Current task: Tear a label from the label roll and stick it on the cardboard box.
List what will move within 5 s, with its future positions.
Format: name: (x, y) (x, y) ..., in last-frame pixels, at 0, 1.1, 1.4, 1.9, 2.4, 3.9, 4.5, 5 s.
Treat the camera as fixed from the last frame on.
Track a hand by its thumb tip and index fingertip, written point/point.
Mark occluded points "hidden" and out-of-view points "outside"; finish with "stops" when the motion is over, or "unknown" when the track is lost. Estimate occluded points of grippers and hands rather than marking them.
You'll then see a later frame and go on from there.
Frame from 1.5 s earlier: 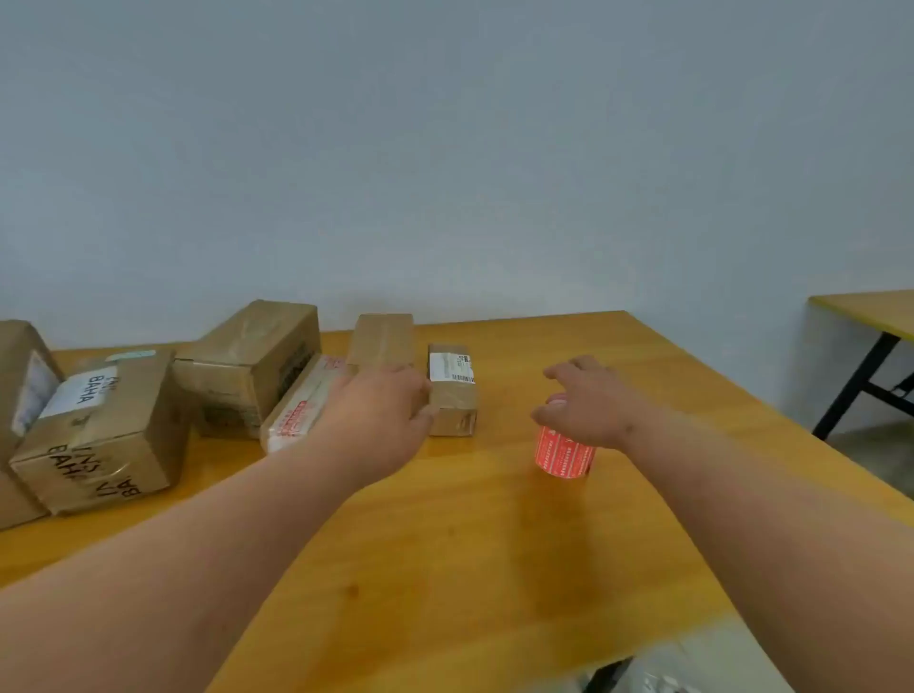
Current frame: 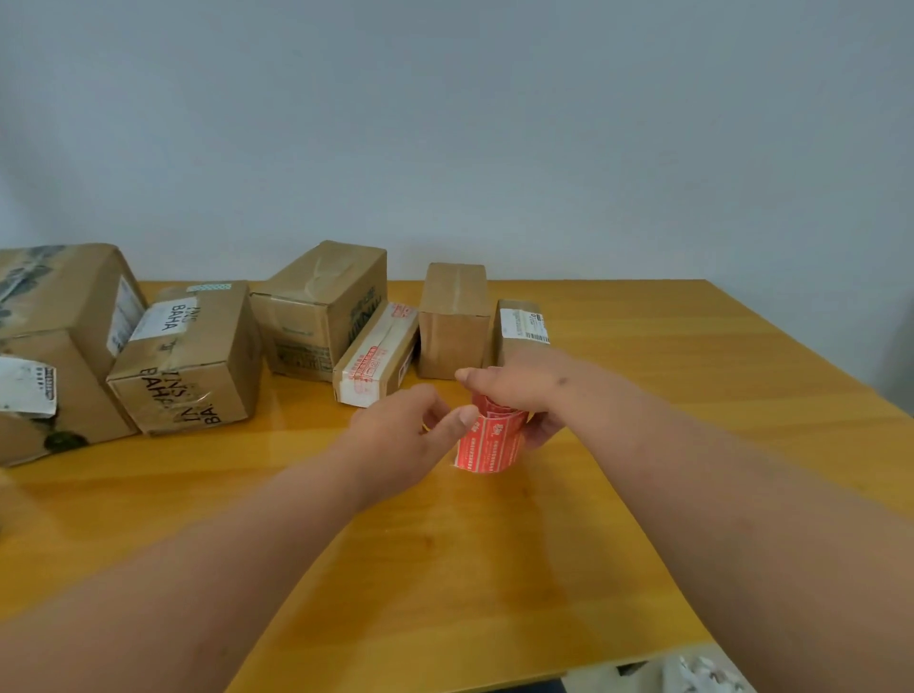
roll of red labels: (490, 436) (482, 444) (474, 445) (470, 453) (466, 454) (471, 439) (470, 440) (476, 432)
left hand: (483, 407)/(453, 424) (453, 433)/(458, 438) (447, 425)/(452, 431) (444, 420)/(446, 432) (443, 414)/(449, 431) (455, 406)/(457, 410) (448, 396)/(443, 415) (443, 379)/(443, 397)
right hand: (456, 370)/(492, 405) (475, 409)/(466, 411) (444, 418)/(452, 415) (437, 421)/(444, 421) (435, 416)/(443, 427) (439, 421)/(471, 426) (436, 418)/(481, 423) (433, 426)/(453, 413)

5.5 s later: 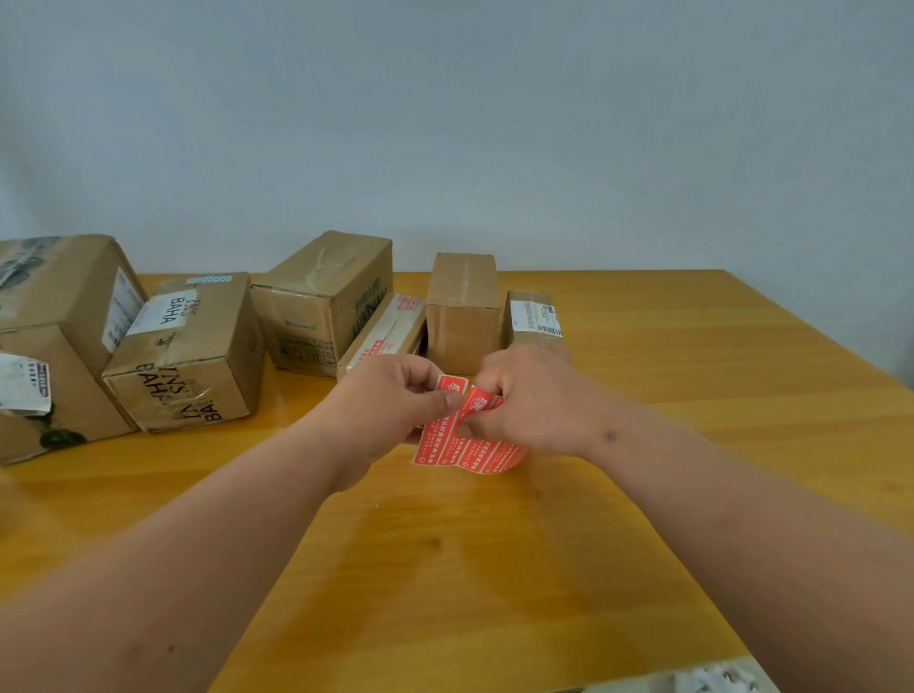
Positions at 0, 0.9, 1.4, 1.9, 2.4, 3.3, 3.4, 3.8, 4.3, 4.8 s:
roll of red labels: (487, 443) (505, 446) (499, 446) (507, 442) (506, 447) (500, 445) (501, 445) (499, 444) (497, 439) (504, 417)
single red label: (440, 420) (446, 410) (438, 402) (448, 388) (450, 394) (436, 379) (433, 379) (418, 375) (395, 368) (410, 376)
left hand: (461, 393)/(457, 404) (460, 397)/(460, 400) (450, 387)/(446, 389) (465, 373)/(460, 375) (453, 392)/(448, 388) (442, 390)/(435, 382) (439, 389)/(431, 381) (427, 382)/(417, 376) (402, 378)/(394, 365) (421, 383)/(408, 367)
right hand: (445, 427)/(479, 429) (445, 420)/(479, 421) (450, 402)/(490, 414) (441, 419)/(461, 414) (443, 404)/(477, 410) (437, 397)/(483, 406) (436, 396)/(480, 406) (432, 400)/(460, 411) (435, 398)/(467, 407) (482, 346)/(499, 301)

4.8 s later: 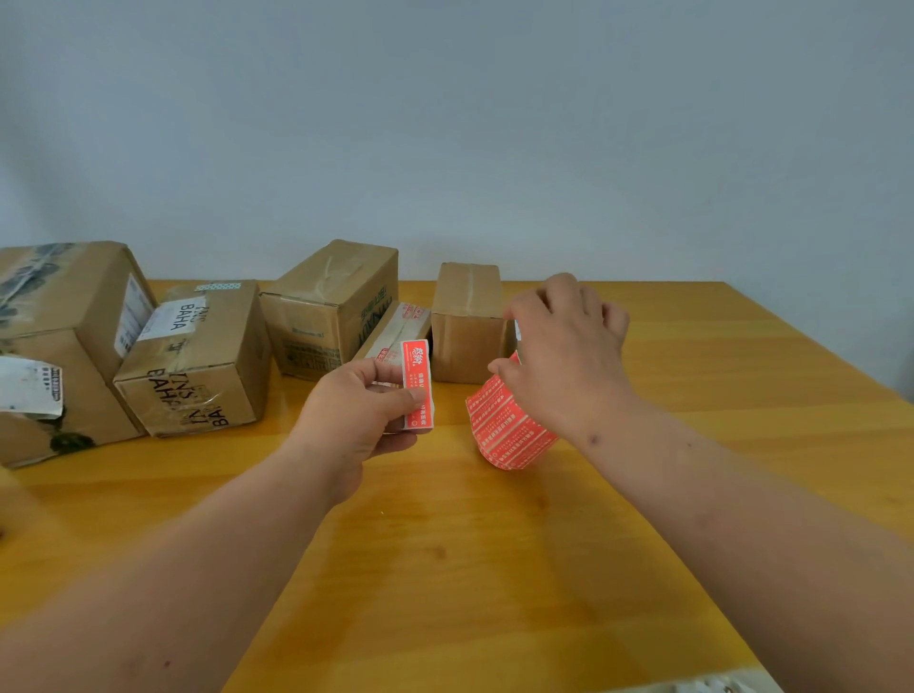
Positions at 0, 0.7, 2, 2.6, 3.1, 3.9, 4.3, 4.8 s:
roll of red labels: (508, 426) (479, 404) stops
single red label: (417, 384) (406, 374) (400, 438) (402, 439) (405, 445) (374, 449) (277, 393) (362, 395)
white label backing paper: hidden hidden hidden hidden hidden (413, 428) (420, 481) (414, 465)
left hand: (427, 391)/(415, 375) (405, 376)/(402, 362) (391, 450)/(399, 446) (390, 446)/(385, 430) (387, 445)/(384, 427) (347, 435)/(344, 403) (248, 385)/(240, 364) (321, 385)/(328, 374)
right hand: (488, 356)/(505, 311) (436, 362)/(445, 386) (397, 447)/(381, 466) (399, 443)/(388, 462) (397, 454)/(387, 467) (392, 469)/(396, 487) (421, 476)/(433, 496) (395, 401)/(383, 407)

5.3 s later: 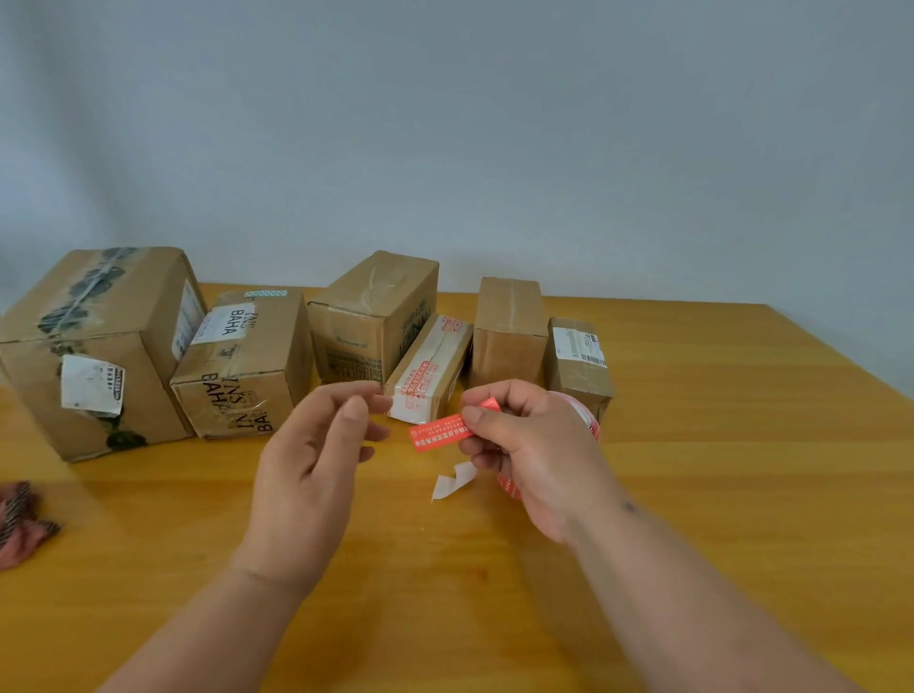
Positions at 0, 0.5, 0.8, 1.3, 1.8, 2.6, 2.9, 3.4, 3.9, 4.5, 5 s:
single red label: (453, 426) (440, 425) (429, 394) (447, 388) (442, 390) (201, 332) (334, 429) (373, 469) (374, 493) (350, 503) (361, 530)
small cardboard box with white shipping label: (578, 361) (578, 361) (578, 361) (576, 354) (607, 324) (410, 453) (388, 556) (374, 560) (374, 560) (374, 560) (376, 580)
left hand: (366, 387)/(388, 387) (410, 416)/(414, 414) (391, 389)/(405, 385) (402, 392)/(424, 374) (399, 398)/(415, 377) (178, 354)/(152, 337) (297, 432)/(294, 397) (332, 455)/(344, 429) (350, 468)/(345, 437) (337, 473)/(344, 488) (350, 504)/(356, 476)
right hand: (462, 415)/(456, 402) (461, 411)/(458, 414) (530, 343)/(515, 336) (556, 364)/(595, 357) (603, 348)/(635, 339) (490, 507)/(457, 391) (463, 584)/(424, 471) (426, 468)/(432, 428) (413, 470)/(421, 500) (398, 463)/(415, 509) (410, 475)/(428, 509)

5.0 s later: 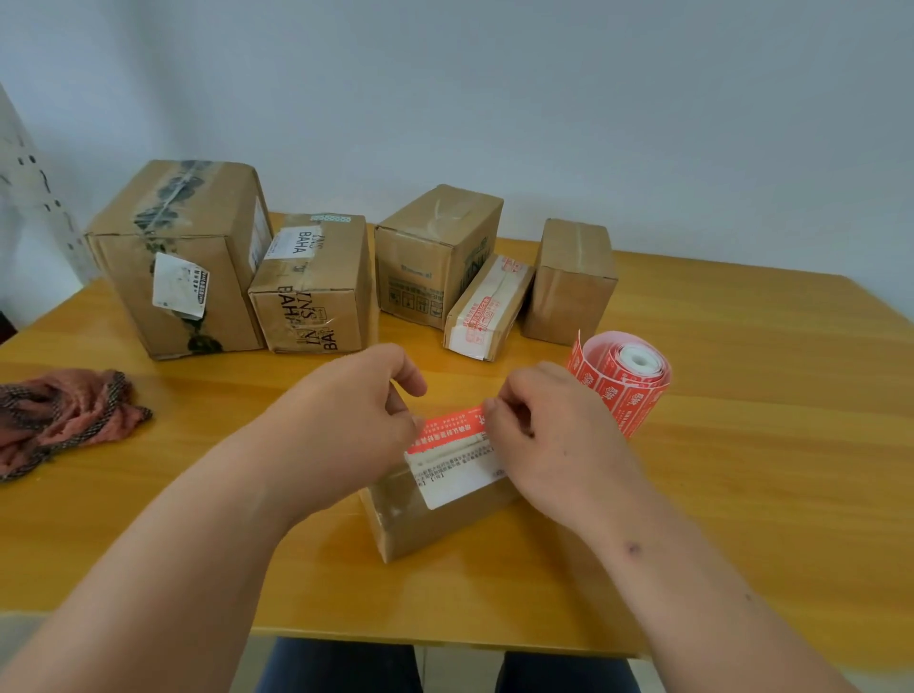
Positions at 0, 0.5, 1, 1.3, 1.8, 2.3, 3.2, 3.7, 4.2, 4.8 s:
single red label: (447, 429) (452, 450) (458, 450) (459, 450) (460, 452) (463, 450) (463, 450) (463, 450) (454, 444) hidden
small cardboard box with white shipping label: (450, 481) (455, 485) (455, 485) (455, 485) (455, 485) (460, 480) (460, 477) (458, 475) (453, 464) (445, 436)
left hand: (426, 412)/(433, 387) (434, 434)/(425, 405) (450, 435)/(428, 409) (449, 435)/(427, 407) (454, 437)/(423, 384) (436, 417)/(424, 384) (409, 434)/(427, 385) (426, 422)/(431, 373) (442, 502)/(435, 422) (392, 352)/(366, 404)
right hand: (485, 391)/(502, 424) (479, 406)/(499, 428) (478, 413)/(500, 433) (474, 416)/(499, 434) (471, 417)/(498, 421) (503, 398)/(494, 382) (509, 416)/(499, 405) (476, 405)/(493, 395) (478, 505)/(475, 414) (486, 419)/(515, 376)

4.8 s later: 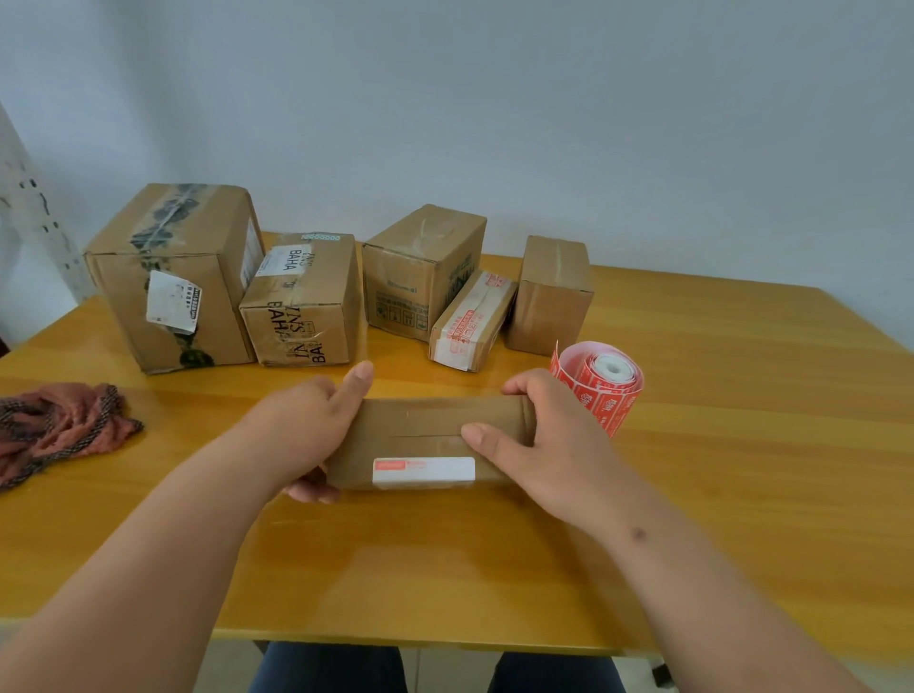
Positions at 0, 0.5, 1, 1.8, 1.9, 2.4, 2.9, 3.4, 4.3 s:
roll of red labels: (600, 384) (600, 384) (557, 386) (611, 397) (612, 401) (614, 404) (613, 399) (625, 390) (616, 393)
small cardboard box with white shipping label: (428, 444) (447, 457) stops
left hand: (374, 362)/(351, 414) (391, 347)/(372, 356) (438, 353)/(431, 337) (585, 381)/(583, 392) (596, 383)/(590, 396) (597, 377)/(585, 401) (596, 369)/(586, 397) (603, 344)/(595, 381) (596, 363)/(588, 393)
right hand: (463, 425)/(492, 384) (540, 373)/(554, 358) (571, 391)/(564, 377) (589, 393)/(597, 381) (586, 397)/(597, 387) (591, 394)/(603, 400) (591, 390)/(617, 406) (588, 390)/(621, 406) (577, 400)/(627, 411)

